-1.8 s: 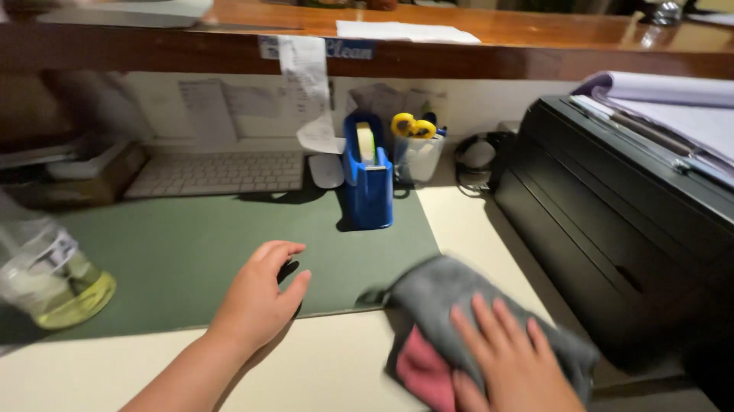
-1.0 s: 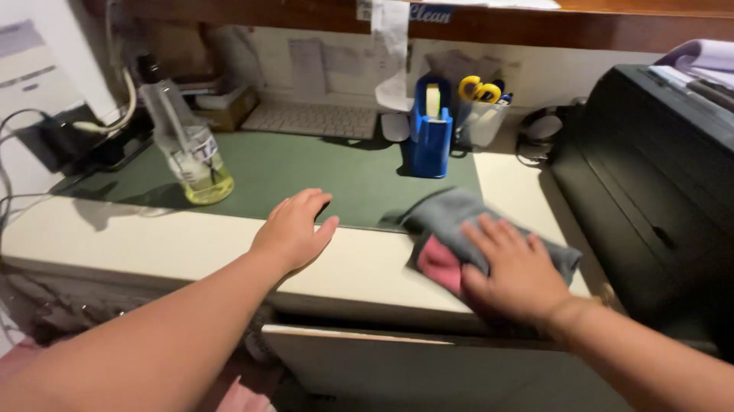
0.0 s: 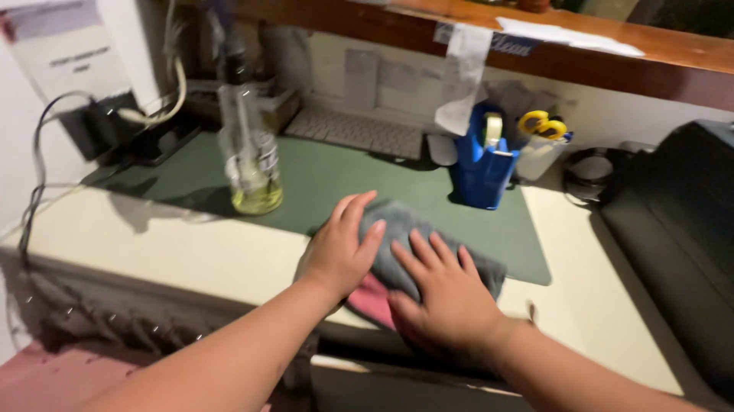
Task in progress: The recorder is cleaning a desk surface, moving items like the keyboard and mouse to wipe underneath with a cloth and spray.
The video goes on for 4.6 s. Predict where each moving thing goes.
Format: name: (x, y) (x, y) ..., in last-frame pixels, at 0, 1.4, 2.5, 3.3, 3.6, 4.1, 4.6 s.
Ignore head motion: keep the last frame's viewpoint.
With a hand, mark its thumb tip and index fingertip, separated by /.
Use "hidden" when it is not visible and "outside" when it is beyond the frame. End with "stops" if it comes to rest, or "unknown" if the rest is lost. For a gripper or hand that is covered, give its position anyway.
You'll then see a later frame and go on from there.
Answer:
gray and pink cloth: (413, 272) (454, 299) (561, 249) (551, 314) (602, 260) (593, 256) (585, 221)
green desk mat: (333, 197) (340, 198) (331, 180) (332, 187) (347, 192) stops
left hand: (381, 225)/(371, 193) (389, 251)/(422, 227) (393, 201)/(398, 196) (388, 214)/(392, 211) (389, 262)/(403, 246) (435, 294)/(439, 247) (455, 296)/(462, 253)
right hand: (395, 301)/(395, 244) (440, 348)/(436, 285) (515, 251)/(546, 223) (527, 343)/(538, 287) (583, 266)/(596, 245) (583, 279)/(596, 249) (595, 218)/(593, 217)

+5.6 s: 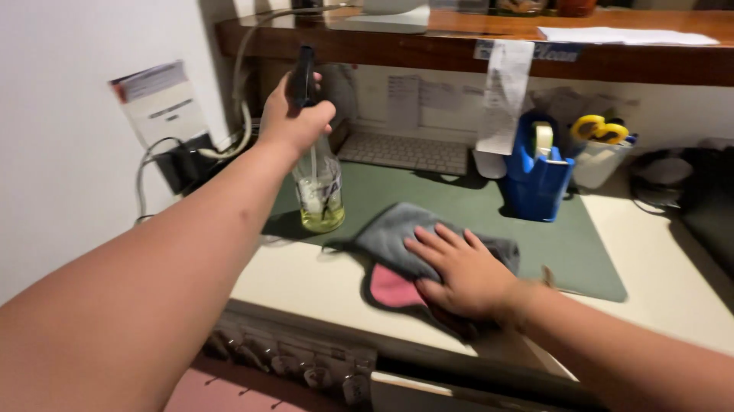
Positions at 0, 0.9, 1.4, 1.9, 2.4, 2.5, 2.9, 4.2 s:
gray and pink cloth: (430, 261) (658, 312) (447, 304) (447, 289) (453, 307) (411, 294) (257, 260) (493, 238)
clear spray bottle with black trigger: (313, 154) (438, 340) (375, 164) (272, 173) (231, 163) (229, 168) (130, 167) (293, 182)
left hand: (331, 106)/(319, 83) (521, 303)/(499, 302) (395, 97)/(393, 76) (275, 110)/(267, 87) (223, 99)/(212, 80) (211, 92)/(205, 78) (40, 60)/(65, 77) (297, 140)/(300, 119)
right hand: (426, 284)/(413, 237) (639, 332)/(646, 296) (435, 351)/(427, 294) (430, 327)/(427, 266) (474, 358)/(438, 296) (414, 350)/(386, 280) (258, 314)/(234, 256) (469, 256)/(476, 212)

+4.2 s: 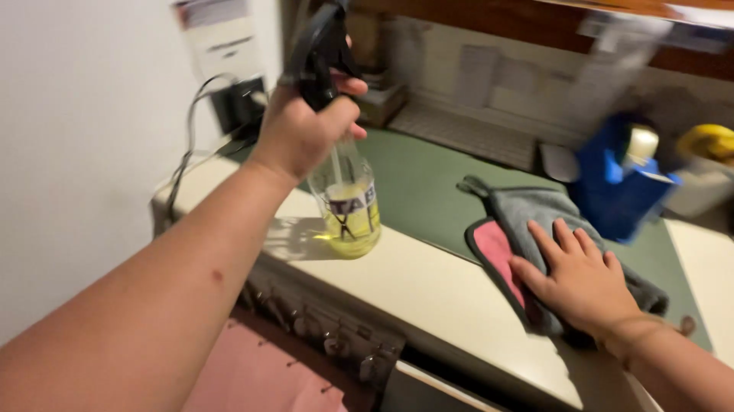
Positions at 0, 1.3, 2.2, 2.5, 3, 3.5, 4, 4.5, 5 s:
gray and pink cloth: (548, 254) (521, 226) outside outside (728, 306) (666, 307) (660, 307) (686, 324) (688, 353)
clear spray bottle with black trigger: (336, 154) (318, 162) (619, 223) (594, 205) (579, 206) (512, 174) (499, 174) (496, 170) (491, 171)
left hand: (349, 107)/(356, 83) (337, 108)/(344, 89) (687, 177)/(697, 134) (622, 238)/(609, 193) (589, 296)/(554, 227) (518, 255)/(502, 209) (510, 258)/(490, 214) (507, 252)/(478, 201) (504, 252)/(471, 202)
right hand: (515, 268)/(533, 220) (502, 241)/(514, 206) outside (717, 375)/outside (693, 306)/(720, 275) (616, 329)/(637, 274) (618, 332)/(635, 271) (652, 351)/(662, 289) (661, 393)/(645, 314)

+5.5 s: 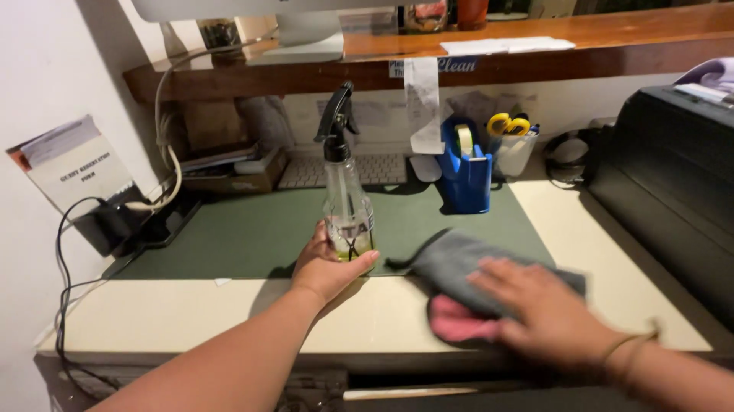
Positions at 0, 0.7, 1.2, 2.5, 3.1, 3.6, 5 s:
gray and pink cloth: (491, 288) (494, 243) (494, 257) (365, 228) (340, 234) (337, 227) (289, 232)
clear spray bottle with black trigger: (346, 195) (344, 191) (339, 189) (209, 190) (213, 188) (185, 185) (168, 185)
left hand: (375, 257)/(340, 222) (374, 255)/(333, 219) (369, 247)/(324, 221) (251, 243)/(197, 214) (253, 243)/(195, 209) (238, 235)/(174, 213) (223, 230)/(166, 212)
right hand: (500, 327)/(471, 271) (478, 270)/(482, 228) (490, 291)/(469, 242) (355, 250)/(353, 216) (334, 259)/(324, 225) (335, 253)/(321, 219) (283, 257)/(276, 221)

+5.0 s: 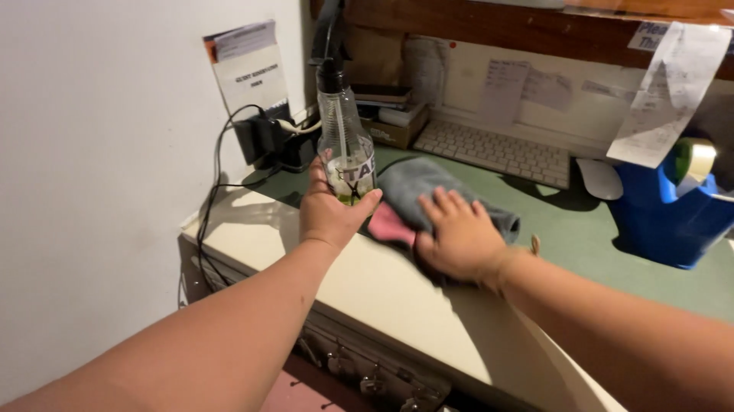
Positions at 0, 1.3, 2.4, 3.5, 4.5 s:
gray and pink cloth: (436, 214) (431, 226) (530, 259) (554, 283) (517, 266)
clear spray bottle with black trigger: (343, 126) (343, 122) (368, 134) (380, 139) (390, 149)
left hand: (379, 191)/(330, 152) (385, 186)/(336, 152) (398, 200)/(354, 161) (405, 210)/(361, 169) (411, 220)/(368, 173)
right hand: (422, 239)/(425, 196) (429, 251)/(410, 207) (535, 292)/(514, 237) (552, 319)/(535, 257) (506, 296)/(509, 244)

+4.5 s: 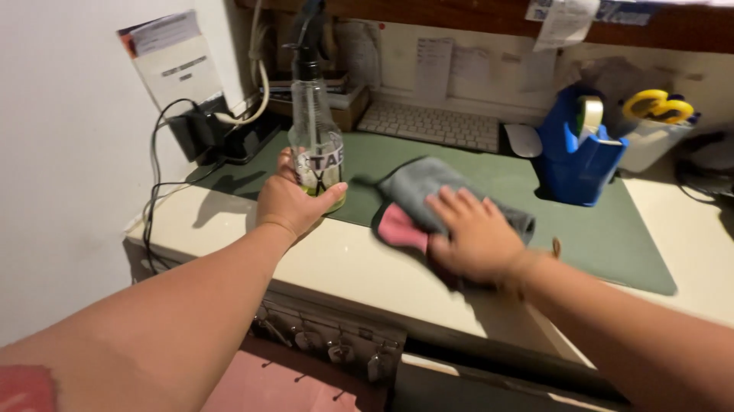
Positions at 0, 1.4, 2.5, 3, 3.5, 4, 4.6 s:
gray and pink cloth: (445, 214) (612, 252) (711, 248) (715, 257) (696, 295) (625, 310) (603, 287)
clear spray bottle with black trigger: (314, 124) (472, 144) (468, 145) (469, 143) stops
left hand: (344, 188)/(298, 150) (484, 223)/(448, 164) (485, 221)/(441, 164) (485, 221)/(442, 165) (485, 220)/(443, 168) (482, 218)/(438, 168) (479, 219)/(445, 167)
right hand: (439, 242)/(437, 196) (591, 280)/(581, 224) (688, 265)/(707, 226) (701, 279)/(720, 237) (670, 327)/(665, 262) (608, 340)/(597, 271) (586, 325)/(571, 257)

